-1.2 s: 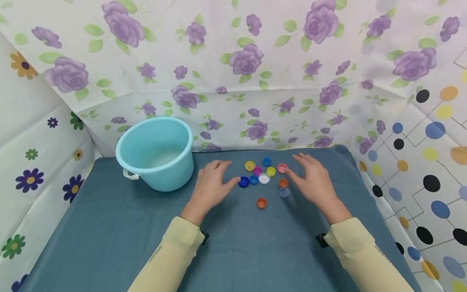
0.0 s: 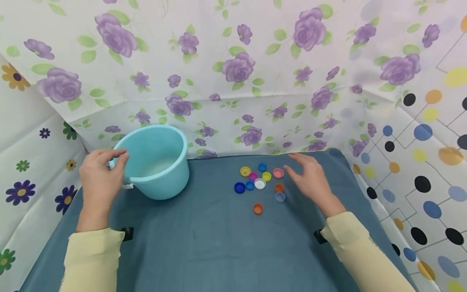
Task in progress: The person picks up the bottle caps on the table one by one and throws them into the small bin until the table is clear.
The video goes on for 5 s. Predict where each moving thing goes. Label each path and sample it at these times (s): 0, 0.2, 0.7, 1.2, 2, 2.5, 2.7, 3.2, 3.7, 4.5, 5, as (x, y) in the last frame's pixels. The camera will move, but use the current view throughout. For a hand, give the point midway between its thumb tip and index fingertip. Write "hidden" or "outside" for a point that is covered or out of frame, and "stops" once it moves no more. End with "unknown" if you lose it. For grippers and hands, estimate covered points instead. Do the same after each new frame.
light pink bottle cap: (278, 173) (278, 173) (278, 173) (278, 173) (278, 173) (278, 173) (278, 173) (278, 173) (279, 172) (281, 167) (276, 159)
left hand: (127, 152) (116, 158) (115, 163) (116, 163) (116, 163) (114, 163) (115, 163) (114, 163) (115, 162) stops
right hand: (282, 162) (283, 163) (286, 165) (284, 167) (275, 172) (276, 172) (276, 173) (274, 172) (274, 173) (277, 169) (273, 161)

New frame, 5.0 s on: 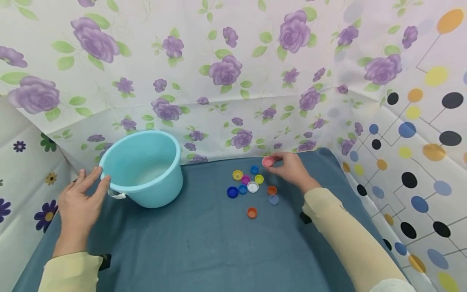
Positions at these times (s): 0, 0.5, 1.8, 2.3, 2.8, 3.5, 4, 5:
light pink bottle cap: (267, 161) (254, 155) (185, 147) (176, 147) (155, 155) (152, 160) hidden hidden
right hand: (264, 163) (250, 156) (182, 148) (171, 148) (151, 157) (149, 161) (155, 158) (264, 159)

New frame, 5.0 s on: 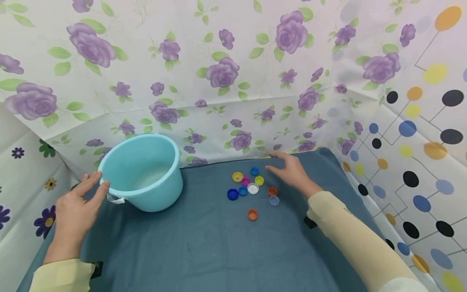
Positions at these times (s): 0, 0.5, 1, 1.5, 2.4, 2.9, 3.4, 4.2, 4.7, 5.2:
orange bottle cap: (273, 191) (273, 191) (273, 191) (273, 191) (269, 190) (266, 189) (266, 189) (271, 184) (272, 178) (263, 167)
right hand: (263, 160) (273, 179) (272, 188) (269, 189) (267, 191) (265, 190) (263, 190) (266, 183) (267, 178) (260, 169)

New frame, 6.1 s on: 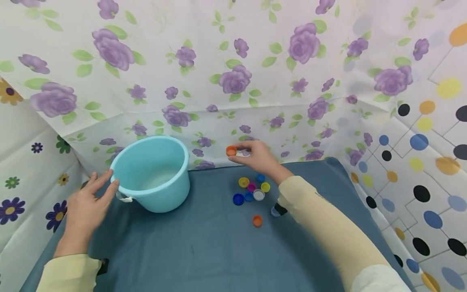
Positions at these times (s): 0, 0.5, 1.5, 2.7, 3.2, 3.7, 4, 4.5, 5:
orange bottle cap: (231, 151) (198, 148) (161, 156) hidden hidden hidden hidden hidden hidden
right hand: (228, 154) (196, 150) (157, 158) (154, 162) (168, 157) (213, 152) (241, 158) (272, 180) (277, 197)

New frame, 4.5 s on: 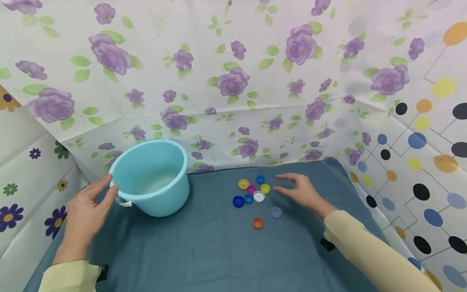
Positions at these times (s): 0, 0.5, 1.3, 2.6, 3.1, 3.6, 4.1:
pale blue translucent bottle cap: (277, 213) (277, 213) (277, 213) (275, 211) (276, 202) (270, 184) (251, 171)
right hand: (271, 181) (277, 198) (274, 212) (272, 211) (271, 202) (266, 185) (248, 172)

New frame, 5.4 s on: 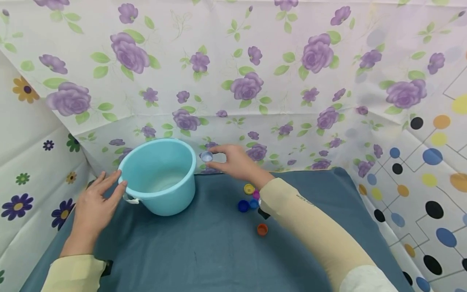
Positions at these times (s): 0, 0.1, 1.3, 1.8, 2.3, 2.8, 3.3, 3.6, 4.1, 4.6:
pale blue translucent bottle cap: (207, 157) (203, 156) (170, 166) (171, 169) hidden hidden hidden hidden hidden hidden
right hand: (205, 158) (201, 157) (169, 168) (170, 169) (170, 170) (182, 164) (220, 158) (240, 160) (264, 172) (276, 187)

